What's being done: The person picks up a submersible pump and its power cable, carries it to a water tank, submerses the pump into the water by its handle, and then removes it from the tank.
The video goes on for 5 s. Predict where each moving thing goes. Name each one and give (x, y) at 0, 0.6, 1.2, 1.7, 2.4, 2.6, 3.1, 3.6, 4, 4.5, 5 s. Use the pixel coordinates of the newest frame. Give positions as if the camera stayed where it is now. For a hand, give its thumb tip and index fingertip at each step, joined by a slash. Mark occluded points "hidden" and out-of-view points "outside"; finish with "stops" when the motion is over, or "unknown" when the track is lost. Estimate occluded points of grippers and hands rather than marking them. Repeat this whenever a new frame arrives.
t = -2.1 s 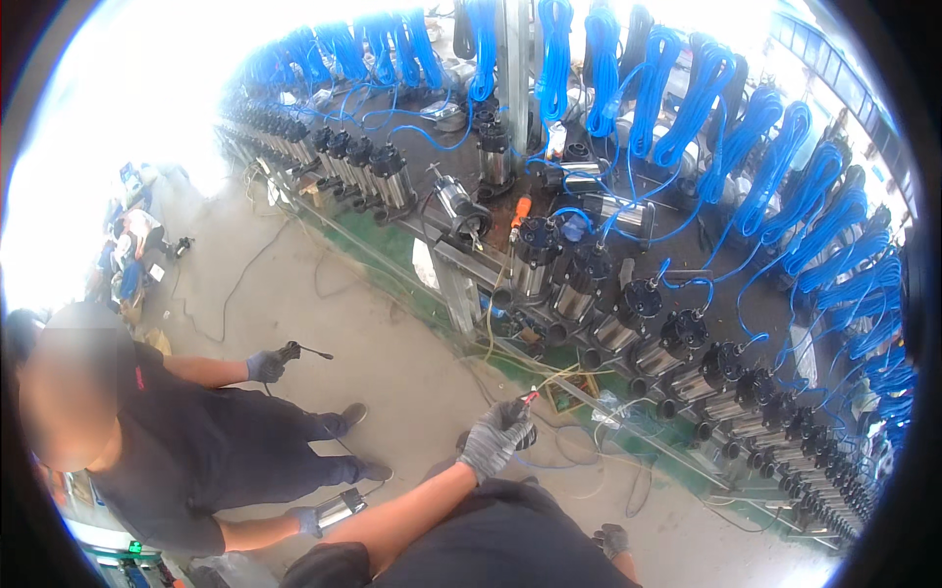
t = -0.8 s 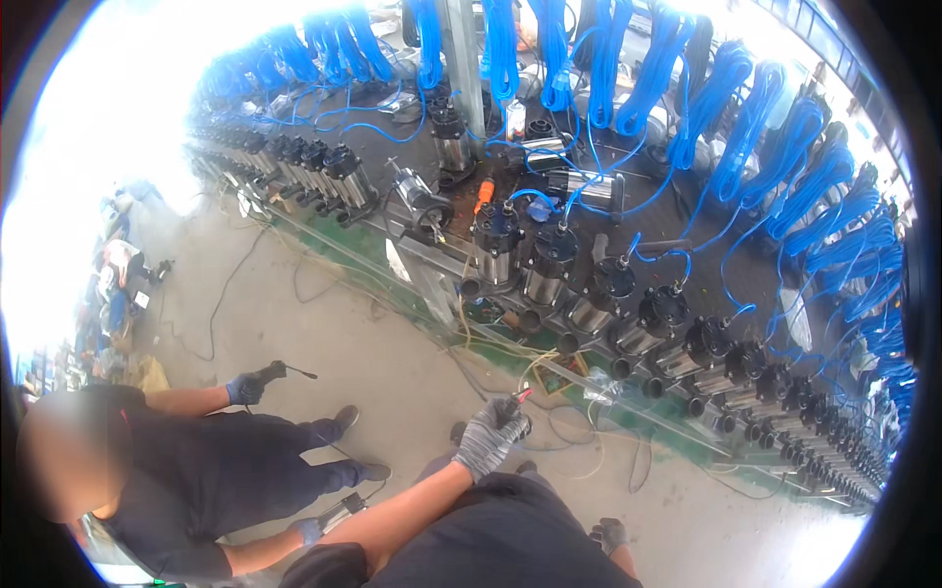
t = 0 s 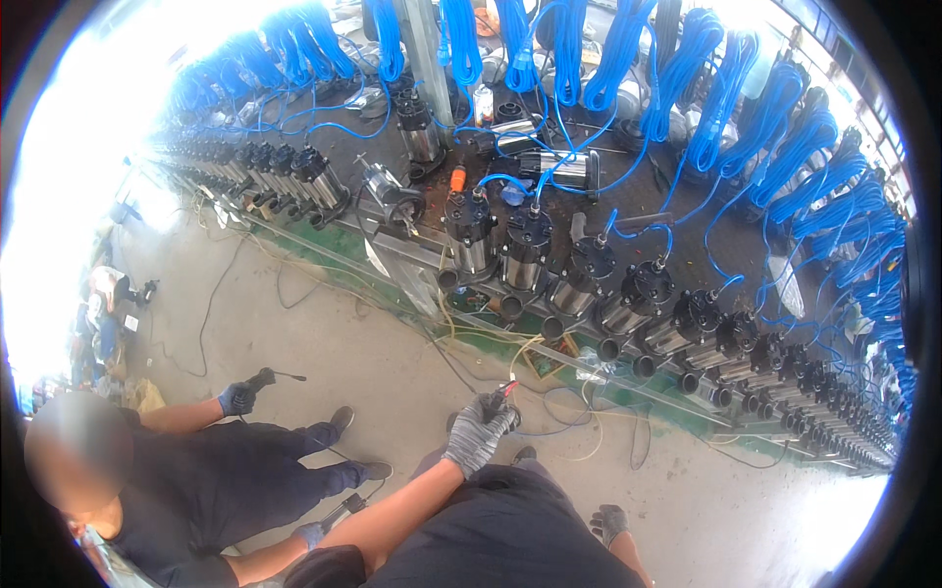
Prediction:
test lead with red clip: (509, 388) (507, 389) (528, 415) (536, 419) (539, 423) (534, 423) hidden hidden hidden hidden (790, 271)
left hand: (510, 415)/(507, 408) (507, 415)/(505, 406) (526, 430)/(521, 417) (529, 445)/(542, 418) (538, 452)/(547, 416) (539, 458)/(548, 421) (537, 447)/(548, 406) (503, 428)/(519, 389) (516, 408)/(533, 364) (554, 383)/(571, 340) (490, 327)/(491, 313)
right hand: (601, 507)/(598, 507) (599, 505)/(599, 504) (528, 431)/(535, 406) (535, 429)/(546, 414) (540, 432)/(541, 417) (539, 433)/(540, 418) (539, 423)/(541, 408) (508, 401)/(516, 384) (523, 374)/(526, 359) (563, 355)/(563, 345) (822, 220)/(812, 191)

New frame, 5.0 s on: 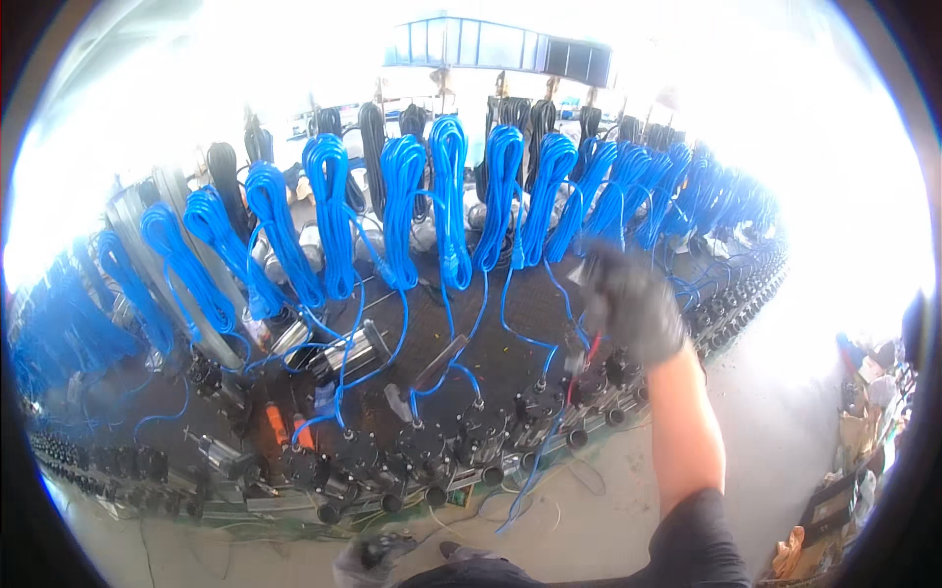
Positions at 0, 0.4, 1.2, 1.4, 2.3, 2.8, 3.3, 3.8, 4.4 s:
steel and black submersible pump: (225, 459) (225, 459) (225, 459) (225, 459) (204, 473) (201, 568) (145, 574) hidden hidden
coiled black power cable: (386, 550) (337, 565) (257, 580) (241, 582) hidden hidden hidden hidden hidden
test lead with red clip: (593, 347) (526, 157) hidden hidden hidden hidden hidden hidden hidden
left hand: (387, 547)/(379, 535) (300, 562)/(292, 552) (219, 575)/(219, 572) (201, 573)/(198, 570) unknown
right hand: (599, 279)/(577, 253) (512, 112)/(517, 97) (549, 127)/(554, 120) (401, 188)/(403, 181) (217, 496)/(229, 466) (195, 572)/(202, 553) (144, 576)/(148, 568) unknown

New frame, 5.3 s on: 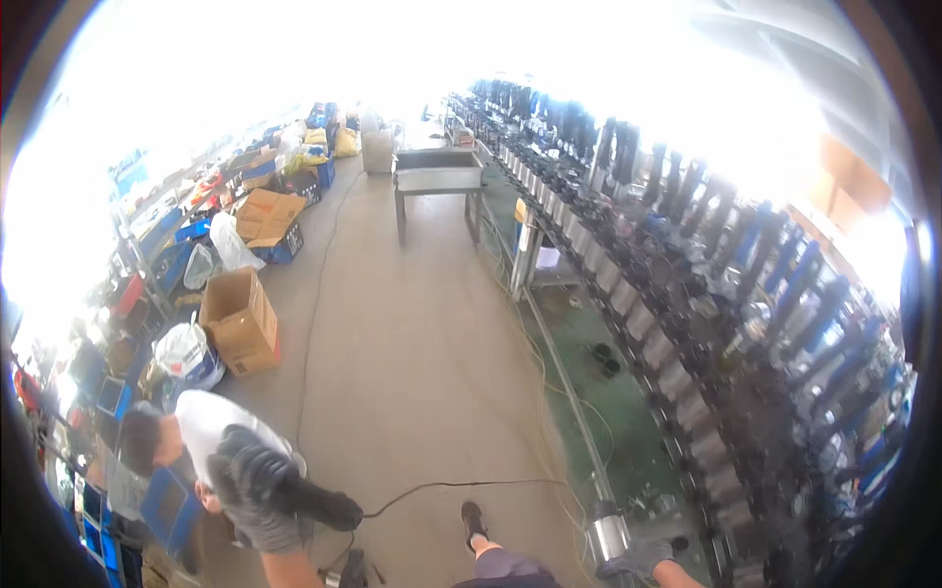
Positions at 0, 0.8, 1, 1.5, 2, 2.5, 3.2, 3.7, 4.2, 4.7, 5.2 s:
steel and black submersible pump: (609, 539) (436, 265) (408, 240) (364, 178) (362, 153) (383, 132) (438, 136) (445, 148) stops
coiled black power cable: (287, 488) (257, 224) (260, 195) (269, 179) (288, 146) (333, 123) (397, 110) (442, 129) (494, 139) (511, 147) (511, 147)
left hand: (215, 455)/(234, 469) (249, 199)/(246, 201) (252, 177)/(250, 176) (248, 161)/(247, 160) (278, 134)/(272, 133) (331, 112)/(329, 113) (392, 96)/(398, 95) (451, 114)/(452, 112) (500, 114)/(500, 116) (480, 142)/(483, 144) (456, 145)/(458, 145)
right hand: (605, 569)/(628, 557) (435, 279)/(456, 282) (412, 249)/(425, 251) (371, 179)/(376, 180) (365, 155)/(370, 156) (380, 137)/(384, 137) (430, 141)/(431, 142) (433, 150)/(435, 151) (433, 147)/(433, 149) (434, 145)/(436, 146) (409, 149)/(405, 151)

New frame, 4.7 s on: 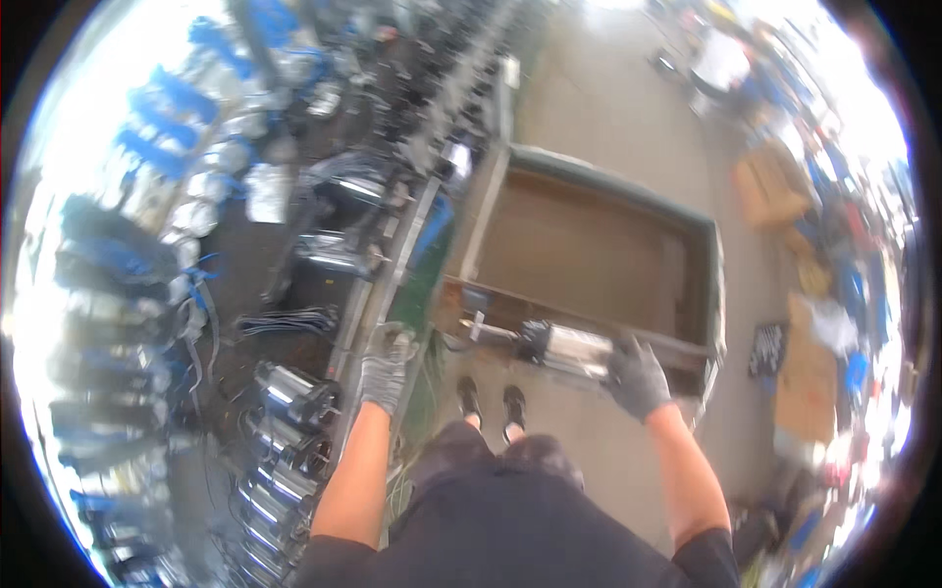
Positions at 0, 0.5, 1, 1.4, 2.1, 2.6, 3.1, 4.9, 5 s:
steel and black submersible pump: (571, 350) (576, 351) (571, 348) (566, 350) (569, 353) (576, 354) (582, 351) (583, 288) (582, 288)
chrome air nozzle with hose: (595, 372) (595, 372) (680, 376) (683, 375) (617, 413) (626, 412) (694, 376) (706, 379) (706, 379)
left hand: (403, 333)/(398, 326) (512, 366)/(518, 338) (563, 378)/(574, 322) (565, 384)/(573, 327) (562, 372)/(575, 333) (569, 383)/(582, 329) (623, 365)/(607, 363) (584, 291)/(573, 289) (583, 291)/(572, 289)
right hand: (611, 376)/(608, 359) (666, 432)/(677, 422) (683, 397)/(696, 397) (700, 359)/(706, 357) (651, 373)/(640, 377) (653, 372)/(645, 372) (705, 366)/(703, 364) (676, 309)/(675, 316) (675, 309)/(675, 316)

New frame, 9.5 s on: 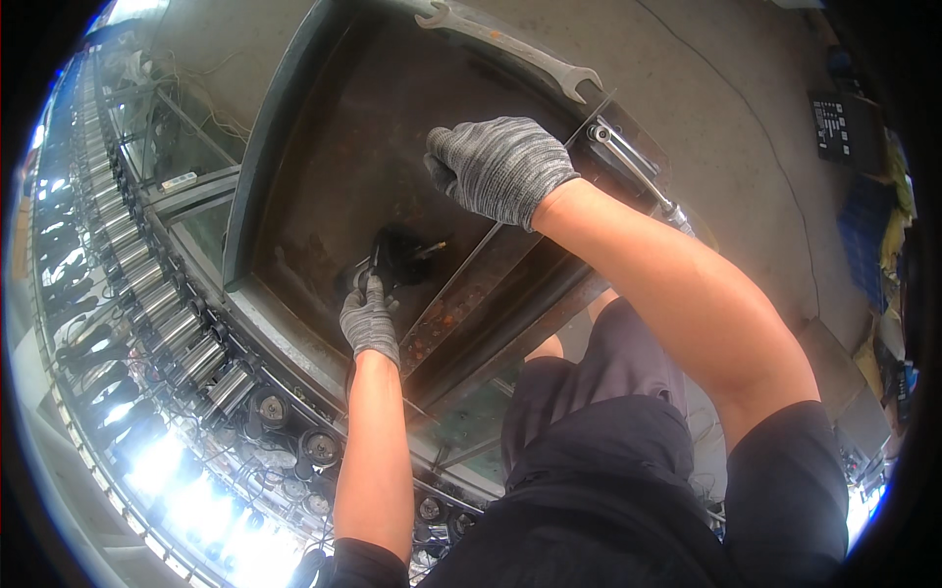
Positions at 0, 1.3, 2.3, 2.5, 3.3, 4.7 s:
steel and black submersible pump: (384, 260) (387, 259) (351, 294) (319, 373) (415, 412) (445, 360)
left hand: (373, 275)/(375, 283) (373, 274)/(377, 283) (321, 326)/(328, 322) (301, 402)/(305, 387) (461, 380)/(452, 378) (393, 387)/(399, 381)
right hand: (444, 160)/(455, 155) (445, 160)/(455, 155) (425, 205)/(424, 173) (407, 350)/(371, 321) (529, 318)/(498, 314) (455, 306)/(452, 302)

